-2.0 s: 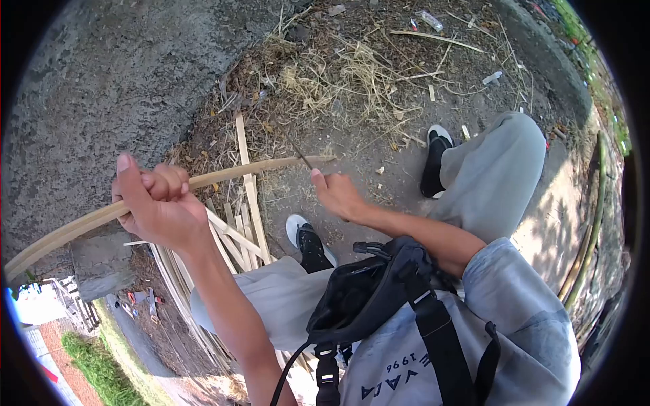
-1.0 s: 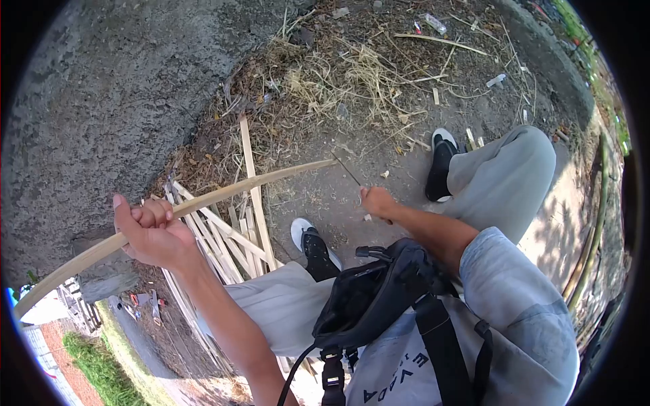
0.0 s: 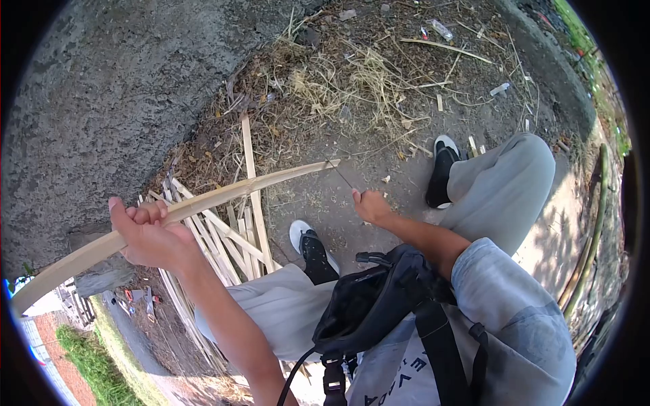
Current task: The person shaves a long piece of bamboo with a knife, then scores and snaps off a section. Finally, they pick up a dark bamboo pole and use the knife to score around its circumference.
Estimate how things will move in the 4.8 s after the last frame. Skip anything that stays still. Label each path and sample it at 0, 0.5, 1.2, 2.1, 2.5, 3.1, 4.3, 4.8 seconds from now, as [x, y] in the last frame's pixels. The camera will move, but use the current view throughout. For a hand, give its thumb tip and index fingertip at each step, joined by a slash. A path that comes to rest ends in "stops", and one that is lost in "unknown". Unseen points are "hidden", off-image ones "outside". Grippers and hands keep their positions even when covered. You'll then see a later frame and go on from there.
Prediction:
long bamboo strip: [183, 209] [184, 225] [160, 262] [188, 234] [212, 226] [222, 220] [221, 220] [211, 219]
knife: [344, 179] [355, 174] [351, 163] [279, 177] [262, 178] [297, 180] [273, 178] [308, 180]
left hand: [113, 199]/[131, 224] [111, 222]/[136, 249] [84, 284]/[109, 300] [113, 231]/[140, 259] [127, 229]/[153, 261] [121, 234]/[151, 265] [121, 232]/[152, 266] [115, 230]/[143, 265]
right hand: [355, 190]/[366, 202] [368, 189]/[379, 201] [353, 171]/[361, 183] [305, 193]/[322, 218] [297, 203]/[311, 226] [310, 198]/[321, 218] [306, 199]/[314, 218] [315, 201]/[324, 219]

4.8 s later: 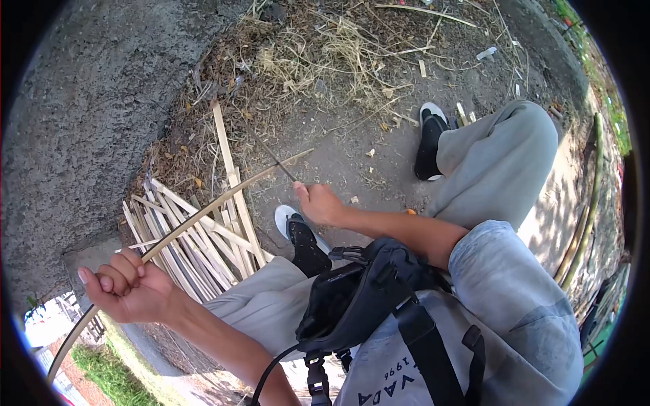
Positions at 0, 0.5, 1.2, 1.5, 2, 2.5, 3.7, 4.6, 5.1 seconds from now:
long bamboo strip: [171, 236] [162, 248] [160, 254] [161, 257] [161, 250] [164, 252] [155, 253] [152, 244] [151, 242]
knife: [282, 166] [281, 171] [234, 173] [226, 170] [215, 173] [253, 189] [295, 183] [319, 163] [325, 162]
left hand: [79, 270]/[113, 299] [79, 276]/[111, 300] [84, 277]/[115, 301] [81, 279]/[118, 305] [83, 268]/[116, 296] [86, 275]/[118, 301] [83, 273]/[113, 297] [75, 263]/[106, 288] [75, 261]/[105, 286]
right hand: [293, 188]/[305, 205] [293, 185]/[305, 205] [267, 199]/[289, 219] [260, 188]/[285, 209] [248, 198]/[276, 220] [272, 202]/[289, 217] [309, 187]/[324, 197] [329, 180]/[343, 195] [339, 177]/[353, 191]

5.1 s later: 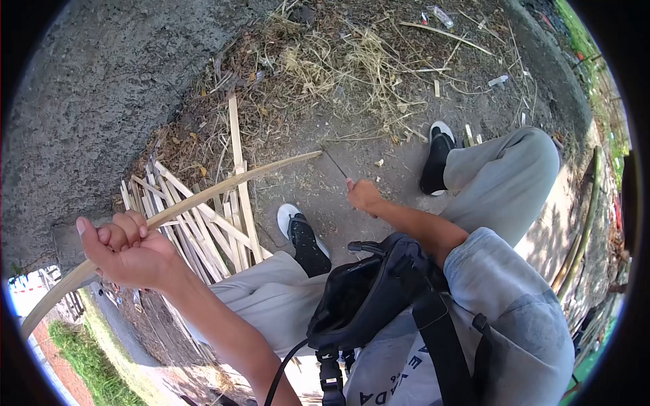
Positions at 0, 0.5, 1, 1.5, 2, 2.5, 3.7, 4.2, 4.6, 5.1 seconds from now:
long bamboo strip: [171, 212] [154, 221] [157, 223] [153, 228] [147, 237] [149, 233] [169, 227] stops
knife: [337, 165] [289, 159] [297, 164] [332, 157] [291, 181] [297, 179] [237, 189] [281, 190] [259, 191] [303, 175]
left hand: [79, 219]/[109, 254] [79, 230]/[105, 253] [77, 232]/[109, 256] [80, 233]/[99, 244] [88, 243]/[97, 242] [83, 250]/[97, 248] [92, 245]/[111, 262] [94, 247]/[116, 266] [95, 254]/[117, 271] [90, 248]/[113, 268]
right hand: [349, 181]/[360, 197] [301, 172]/[314, 197] [306, 178]/[318, 199] [337, 173]/[351, 192] [305, 198]/[322, 205] [309, 194]/[327, 204] [277, 208]/[294, 222] [299, 200]/[309, 213] [286, 202]/[300, 214] [314, 187]/[326, 196]

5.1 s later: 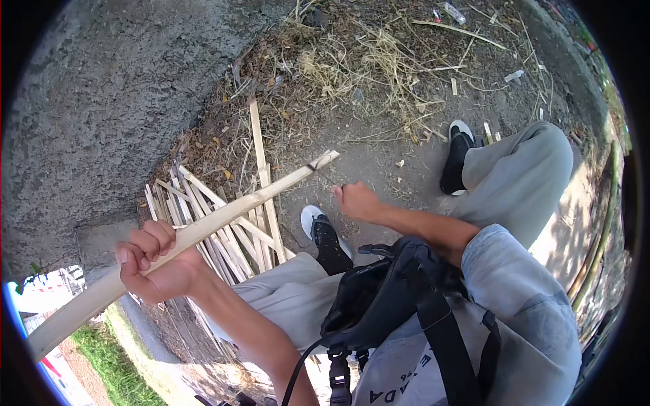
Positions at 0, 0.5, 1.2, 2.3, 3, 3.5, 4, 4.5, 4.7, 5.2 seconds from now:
long bamboo strip: [193, 232] [199, 228] [194, 226] [188, 225] [186, 220] [183, 222] [177, 241] [198, 246] [206, 246] [207, 232]
knife: [324, 178] [313, 176] [286, 186] [328, 177] [326, 173] [357, 170] [327, 156] [303, 183] [299, 192] [319, 179]
left hand: [119, 248]/[140, 266] [124, 244]/[144, 266] [122, 237]/[140, 260] [116, 236]/[135, 256] [114, 229]/[132, 250] [113, 233]/[131, 252] [123, 253]/[137, 266] [147, 275]/[153, 278] [153, 281]/[158, 284] [146, 268]/[150, 273]
right hand: [335, 188]/[347, 197] [319, 195]/[332, 207] [319, 206]/[327, 208] [341, 191]/[351, 205] [345, 189]/[353, 199] [367, 185]/[376, 197] [342, 171]/[354, 200] [312, 196]/[323, 209] [312, 200]/[323, 213] [327, 194]/[335, 206]

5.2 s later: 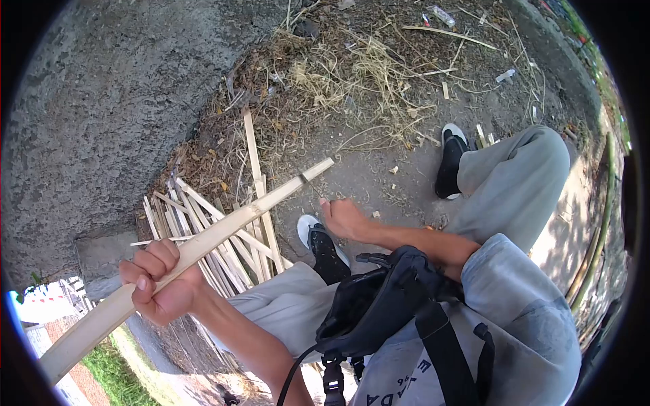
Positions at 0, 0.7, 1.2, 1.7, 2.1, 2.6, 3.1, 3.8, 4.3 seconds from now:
long bamboo strip: [201, 244] [201, 235] [200, 235] [198, 235] [195, 234] [189, 232] [190, 234] [182, 243] [186, 245]
knife: [312, 189] [319, 182] [305, 195] [293, 195] [293, 190] [305, 191] [304, 195] [318, 187] [329, 178]
left hand: [144, 278]/[148, 283] [133, 265]/[139, 272] [135, 268]/[140, 275] [132, 267]/[139, 273] [130, 263]/[137, 270] [125, 259]/[133, 266] [124, 259]/[134, 268] [128, 265]/[138, 275] [150, 290]/[145, 285]
right hand: [320, 204]/[329, 215] [326, 192]/[335, 203] [319, 207]/[330, 221] [317, 211]/[326, 222] [324, 207]/[334, 218] [320, 205]/[328, 214] [323, 205]/[333, 217] [330, 202]/[343, 210] [341, 187]/[354, 201]

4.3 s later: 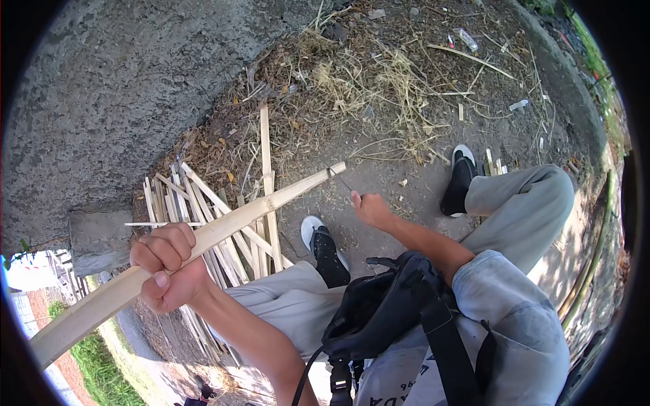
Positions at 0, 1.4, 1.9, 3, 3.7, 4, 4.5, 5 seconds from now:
long bamboo strip: [211, 233] [215, 232] [211, 224] [188, 237] [201, 266] [200, 261] [187, 256] [160, 278]
knife: [343, 183] [354, 183] [363, 184] [370, 162] [376, 197] [383, 185] [378, 200] [368, 228]
left hand: [166, 279]/[158, 272] [119, 304]/[157, 274] [111, 286]/[148, 257] [98, 288]/[128, 255] [107, 318]/[141, 299] [109, 330]/[146, 308] [99, 286]/[128, 260] [105, 316]/[118, 288]
right hand: [355, 193]/[364, 208] [356, 200]/[361, 217] [375, 203]/[381, 217] [379, 184]/[382, 203] [396, 210]/[409, 208] [396, 202]/[409, 213] [389, 214]/[402, 230] [386, 236]/[404, 239]

